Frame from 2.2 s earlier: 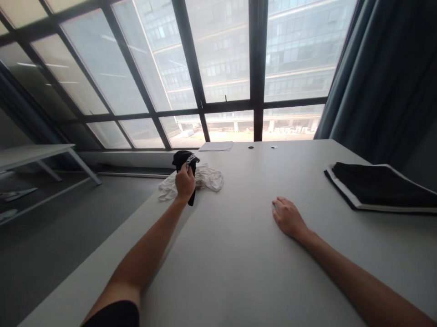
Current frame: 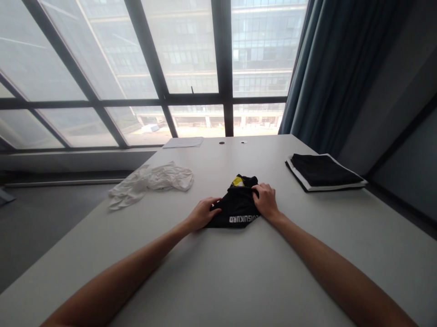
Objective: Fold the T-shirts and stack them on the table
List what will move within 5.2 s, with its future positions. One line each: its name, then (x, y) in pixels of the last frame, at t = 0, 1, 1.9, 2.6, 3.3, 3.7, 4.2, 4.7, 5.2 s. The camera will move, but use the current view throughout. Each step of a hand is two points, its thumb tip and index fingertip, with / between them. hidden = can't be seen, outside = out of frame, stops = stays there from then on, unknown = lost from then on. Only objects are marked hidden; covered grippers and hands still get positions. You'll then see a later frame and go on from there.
black T-shirt with white lettering and yellow print: (237, 204) (229, 197) (227, 196) (227, 197) (232, 189) (239, 194) (239, 204) (239, 212) (240, 214)
left hand: (221, 209)/(224, 201) (209, 195)/(210, 194) (230, 178)/(233, 178) (214, 195)/(215, 190) (211, 186)/(211, 186) (226, 184)/(226, 185) (215, 198)/(216, 200) (208, 217)/(214, 216) (221, 218)/(222, 219)
right hand: (254, 192)/(251, 190) (251, 197)/(245, 190) (252, 194)/(247, 184) (253, 195)/(250, 193) (252, 202)/(244, 199) (261, 220)/(250, 220) (278, 232)/(263, 233) (281, 242)/(265, 245) (252, 205)/(243, 191)

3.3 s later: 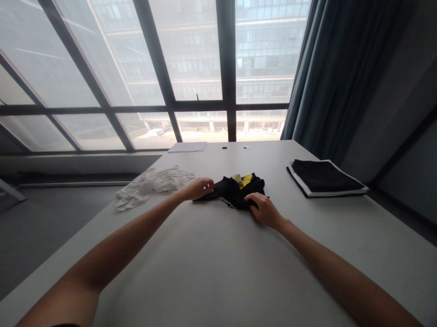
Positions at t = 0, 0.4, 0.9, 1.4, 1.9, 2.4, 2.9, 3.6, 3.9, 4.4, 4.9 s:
black T-shirt with white lettering and yellow print: (234, 193) (241, 198) (240, 208) (240, 215) (241, 218) (242, 208) (244, 199) (243, 192) (241, 194) (236, 187) (239, 180)
left hand: (213, 190)/(214, 190) (228, 188)/(228, 189) (217, 201)/(218, 203) (211, 219)/(216, 218) (223, 220)/(224, 222) (234, 201)/(236, 193) (236, 212)/(236, 194) (239, 206)/(241, 194) (222, 184)/(229, 174) (224, 193)/(225, 183) (214, 194)/(216, 187)
right hand: (253, 206)/(245, 203) (262, 224)/(251, 223) (278, 236)/(263, 237) (281, 246)/(265, 248) (253, 209)/(245, 195) (260, 200)/(263, 203) (280, 195)/(279, 198) (273, 207)/(274, 206) (257, 215)/(254, 217) (256, 195)/(255, 187) (254, 185)/(250, 180)

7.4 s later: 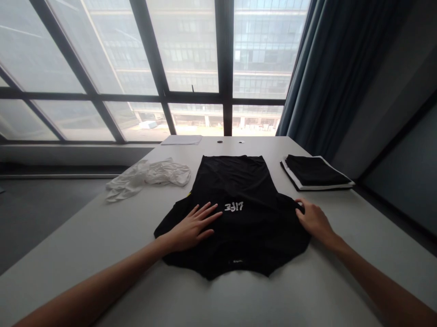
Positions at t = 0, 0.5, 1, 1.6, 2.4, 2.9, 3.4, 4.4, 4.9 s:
left hand: (213, 231)/(223, 214) (214, 225)/(222, 211) (216, 243)/(226, 224) (177, 206)/(177, 202) (188, 217)/(198, 207) (202, 288)/(216, 263) (207, 279)/(216, 280) (209, 298)/(220, 281) (207, 302)/(209, 302)
right hand: (298, 208)/(294, 202) (322, 214)/(321, 212) (274, 234)/(267, 216) (277, 234)/(271, 217) (279, 233)/(268, 219) (271, 252)/(259, 232) (283, 230)/(270, 224) (286, 272)/(284, 270) (291, 273)/(296, 283)

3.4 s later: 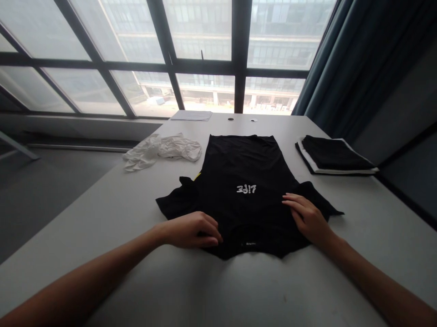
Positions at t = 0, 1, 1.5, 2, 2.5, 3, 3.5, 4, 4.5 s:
black T-shirt with white lettering and yellow print: (246, 192) (247, 190) (247, 192) (247, 191) (246, 193) (247, 194) (246, 194) (247, 210) (245, 210)
left hand: (219, 243)/(227, 245) (220, 258)/(230, 245) (219, 260)/(220, 261) (224, 232)/(236, 211) (217, 214)/(221, 194) (224, 232)/(233, 210) (218, 217)/(224, 197) (219, 197)/(226, 183) (214, 141)/(212, 138)
right hand: (292, 208)/(280, 202) (292, 245)/(290, 243) (298, 246)/(302, 255) (271, 225)/(264, 204) (274, 226)/(268, 205) (273, 227)/(268, 205) (280, 216)/(275, 198) (285, 198)/(279, 188) (279, 148)/(278, 145)

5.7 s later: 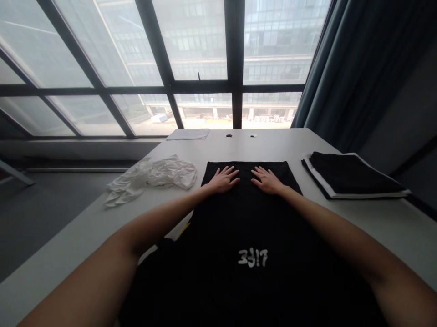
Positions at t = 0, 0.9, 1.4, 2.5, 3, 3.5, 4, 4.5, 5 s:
black T-shirt with white lettering and yellow print: (252, 249) (249, 244) (249, 245) (248, 245) (249, 247) (249, 252) (250, 255) (249, 257) (251, 259)
left hand: (239, 181)/(239, 172) (225, 170)/(222, 163) (244, 176)/(241, 168) (252, 196)/(252, 182) (245, 208)/(244, 191) (249, 264)/(259, 235) (245, 297)/(262, 261) (243, 310)/(266, 276) outside/(275, 319)
right hand: (252, 180)/(252, 171) (274, 174)/(275, 167) (257, 179)/(258, 171) (262, 200)/(261, 186) (268, 209)/(266, 194) (259, 232)/(255, 213) (259, 246)/(252, 225) (259, 249)/(252, 226) (262, 252)/(251, 230)

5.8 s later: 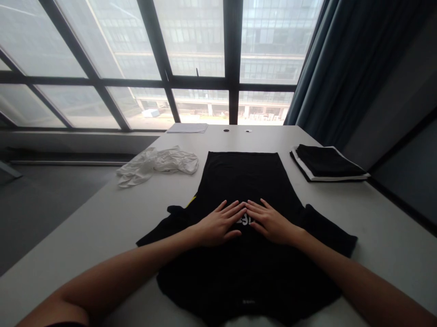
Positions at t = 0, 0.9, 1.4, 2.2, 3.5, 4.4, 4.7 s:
left hand: (241, 234)/(249, 210) (239, 273)/(260, 246) (236, 219)/(246, 208) (240, 235)/(249, 213) (241, 235)/(250, 212) (229, 169)/(228, 162) (243, 166)/(242, 159)
right hand: (251, 224)/(241, 210) (256, 216)/(248, 204) (254, 269)/(236, 244) (260, 209)/(259, 195) (244, 199)/(238, 186) (258, 166)/(259, 161) (245, 167)/(244, 160)

